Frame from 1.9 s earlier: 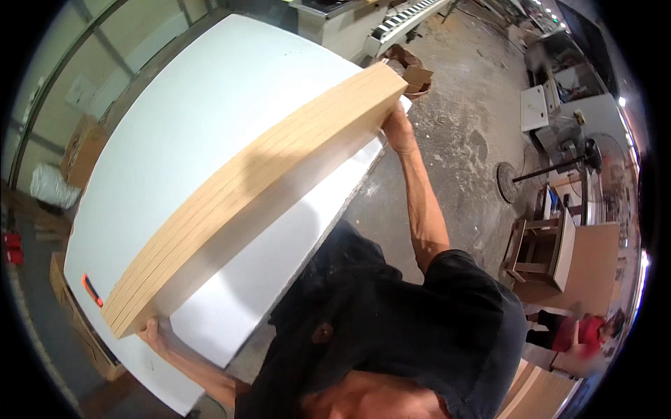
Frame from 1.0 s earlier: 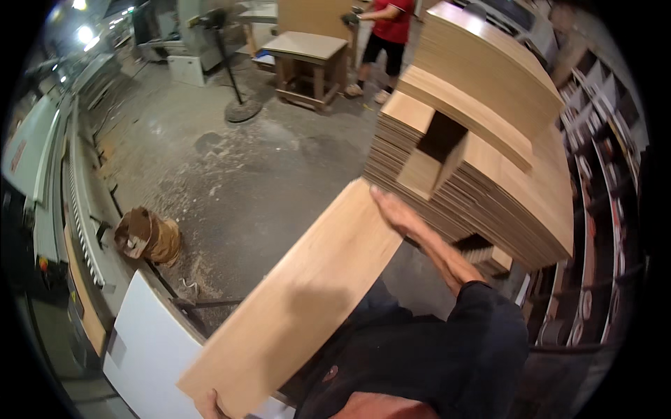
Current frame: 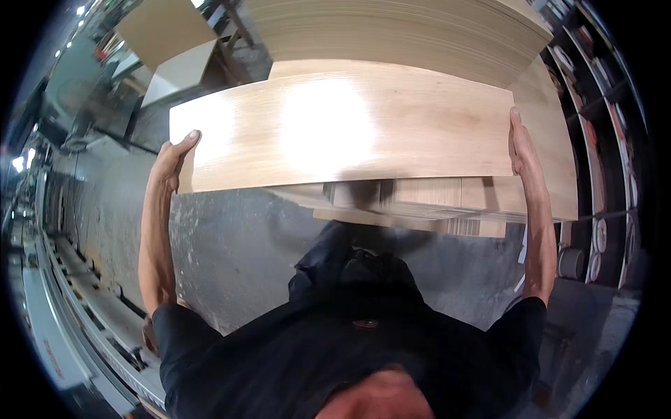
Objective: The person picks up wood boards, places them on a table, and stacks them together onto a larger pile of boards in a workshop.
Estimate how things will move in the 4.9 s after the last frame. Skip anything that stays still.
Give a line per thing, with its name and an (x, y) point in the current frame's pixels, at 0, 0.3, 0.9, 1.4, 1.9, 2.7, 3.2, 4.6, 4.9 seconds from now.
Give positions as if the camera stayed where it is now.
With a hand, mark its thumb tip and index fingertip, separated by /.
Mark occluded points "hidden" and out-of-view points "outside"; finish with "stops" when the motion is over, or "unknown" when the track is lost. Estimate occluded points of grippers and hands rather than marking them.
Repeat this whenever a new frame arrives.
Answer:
bundle of light wood boards: (341, 128) (369, 82) (394, 93) (414, 102) (424, 101) (384, 86) (361, 93) (365, 79) (372, 81)
left hand: (197, 138)/(197, 143) (242, 77)/(241, 89) (238, 81)/(240, 91) (254, 78)/(254, 90) (255, 72)/(256, 84) (271, 71)/(266, 84) (305, 97)/(300, 116) (291, 80)/(278, 94) (294, 80)/(280, 92)
right hand: (510, 112)/(496, 115) (510, 102)/(508, 115) (497, 112)/(499, 129) (503, 113)/(500, 126) (511, 117)/(501, 122) (488, 158)/(489, 161) (474, 149)/(474, 155) (528, 123)/(522, 133) (526, 126)/(526, 137)

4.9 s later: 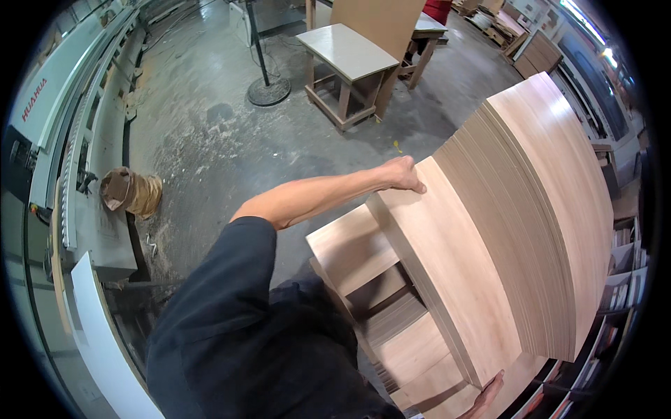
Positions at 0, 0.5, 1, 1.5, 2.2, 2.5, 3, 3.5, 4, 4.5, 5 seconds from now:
bundle of light wood boards: (461, 267) (433, 272) stops
pair of light wood boards: hidden (61, 278) (61, 278) (69, 284) (68, 281) (74, 303) (107, 352) (98, 341) (97, 353) (91, 338) (86, 333)
left hand: (422, 192)/(403, 187) (375, 228)/(369, 195) (164, 311)/(162, 304) (82, 344)/(91, 356) (86, 338)/(92, 342) (97, 357)/(103, 360) outside (147, 409)/(157, 416) outside (147, 403)/(152, 408) (136, 398)/(136, 406)
right hand: (500, 372)/(491, 377) (497, 361)/(506, 353) (220, 318)/(215, 308) (98, 288)/(103, 288) (66, 266)/(68, 262) (72, 282)/(75, 277) (114, 351)/(118, 351) (95, 283)/(93, 276) (91, 302)/(89, 298) (88, 278)/(83, 269) (93, 277)/(86, 264)

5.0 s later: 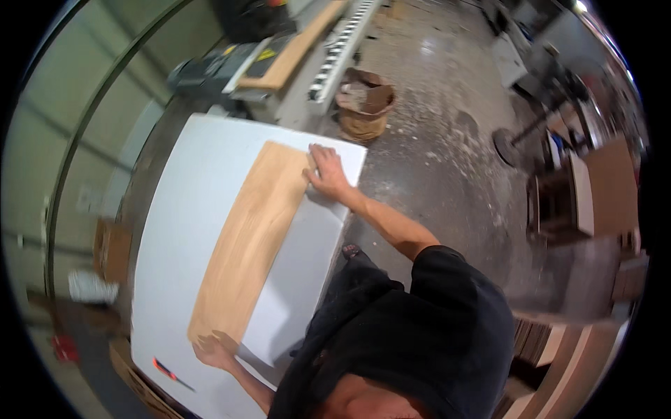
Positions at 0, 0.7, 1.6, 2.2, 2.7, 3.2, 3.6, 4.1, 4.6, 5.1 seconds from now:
pair of light wood boards: (246, 243) (291, 183) (261, 195) (261, 195) hidden hidden hidden hidden hidden hidden
pair of light wood boards: (296, 50) (292, 62) (218, 139) (210, 266) (242, 239) (247, 252) (244, 256) (246, 249) stops
left hand: (208, 332)/(195, 336) (227, 138)/(232, 137) (203, 263)/(205, 263) (207, 340)/(208, 339) (216, 338)/(205, 344) (209, 342)/(203, 346) (234, 348)/(208, 337) (230, 345)/(210, 340) (230, 348)/(212, 340) (208, 278)/(203, 274)
right hand: (309, 170)/(315, 146) (315, 175)/(319, 155) (232, 118)/(226, 108) (233, 160)/(245, 152) (291, 144)/(292, 129) (307, 167)/(311, 148) (310, 158)/(314, 145) (309, 155)/(313, 146) stops

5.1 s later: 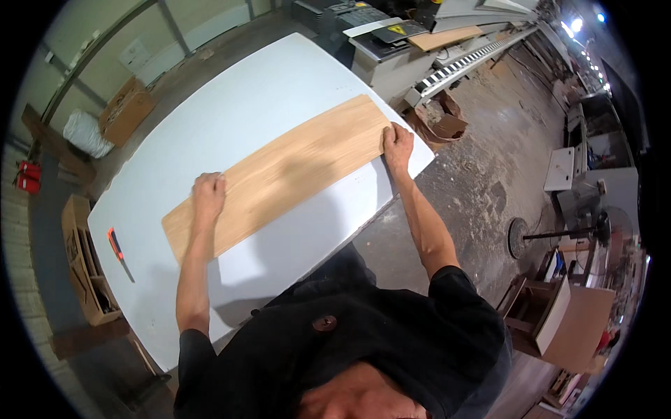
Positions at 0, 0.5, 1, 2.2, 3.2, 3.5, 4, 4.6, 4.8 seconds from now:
pair of light wood boards: (283, 173) (287, 172) (291, 169) (312, 177) hidden hidden hidden hidden hidden
light wood board: (446, 38) (446, 38) (446, 38) (328, 78) (301, 155) (291, 163) (288, 169) stops
left hand: (221, 180)/(217, 174) (284, 142)/(278, 137) (231, 148)/(224, 144) (210, 180)/(206, 186) (177, 232)/(164, 236) (182, 229)/(171, 232) (182, 227)/(164, 231) (181, 228)/(169, 231) (180, 226)/(171, 235)
right hand: (387, 129)/(392, 124) (386, 132)/(391, 126) (382, 138)/(391, 125) (390, 52)/(397, 56) (378, 127)/(381, 128) (385, 123)/(386, 119) stops

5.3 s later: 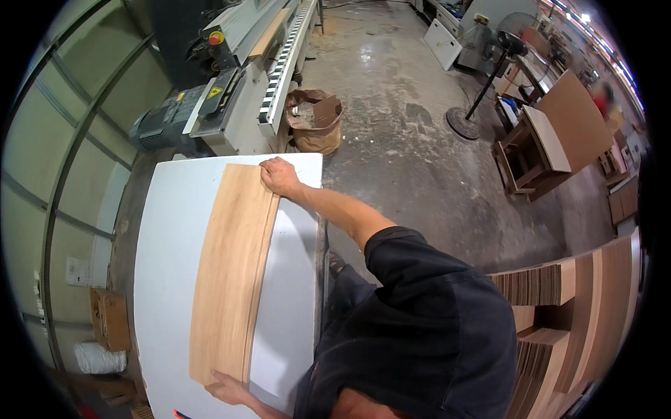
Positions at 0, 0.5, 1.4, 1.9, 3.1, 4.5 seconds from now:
light wood board: (229, 272) (230, 267) (228, 255) (228, 255) (228, 255) hidden
light wood board: (269, 34) (269, 34) (269, 34) (214, 115) (179, 238) (239, 345)
left hand: (211, 372)/(214, 382) (209, 373)/(211, 386) (193, 262)/(186, 265) (205, 200)/(204, 199) (193, 312)/(189, 314) (255, 407)/(232, 405)
right hand: (264, 169)/(263, 168) (262, 173)/(261, 171) (244, 167)/(238, 150) (233, 131)/(229, 121) (237, 105)/(241, 101) (313, 120)/(300, 123)

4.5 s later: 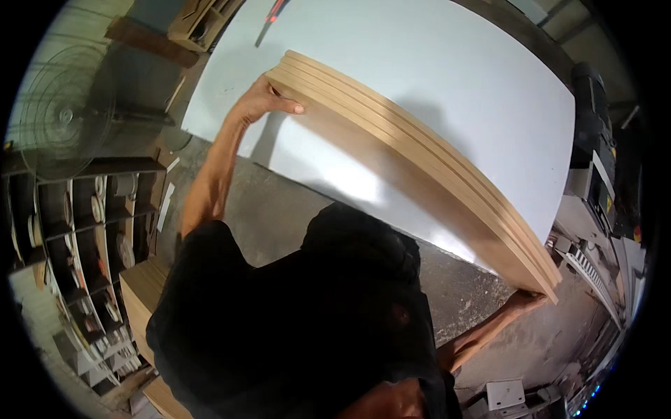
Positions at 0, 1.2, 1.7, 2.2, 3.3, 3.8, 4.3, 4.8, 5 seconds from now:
light wood board: (419, 157) (492, 201) (414, 297) (318, 352) (234, 406) (225, 408) (244, 372) (215, 388) (214, 388)
left hand: (305, 114)/(305, 79) (276, 99)/(276, 69) (387, 134)/(406, 116) (426, 238)/(447, 236) outside outside outside outside outside
right hand: (545, 298)/(548, 279) (537, 262)/(541, 237) (441, 327)/(423, 309) (282, 364)/(286, 342) (159, 374)/(169, 366) (163, 378)/(167, 369) (161, 374)/(162, 359) stops

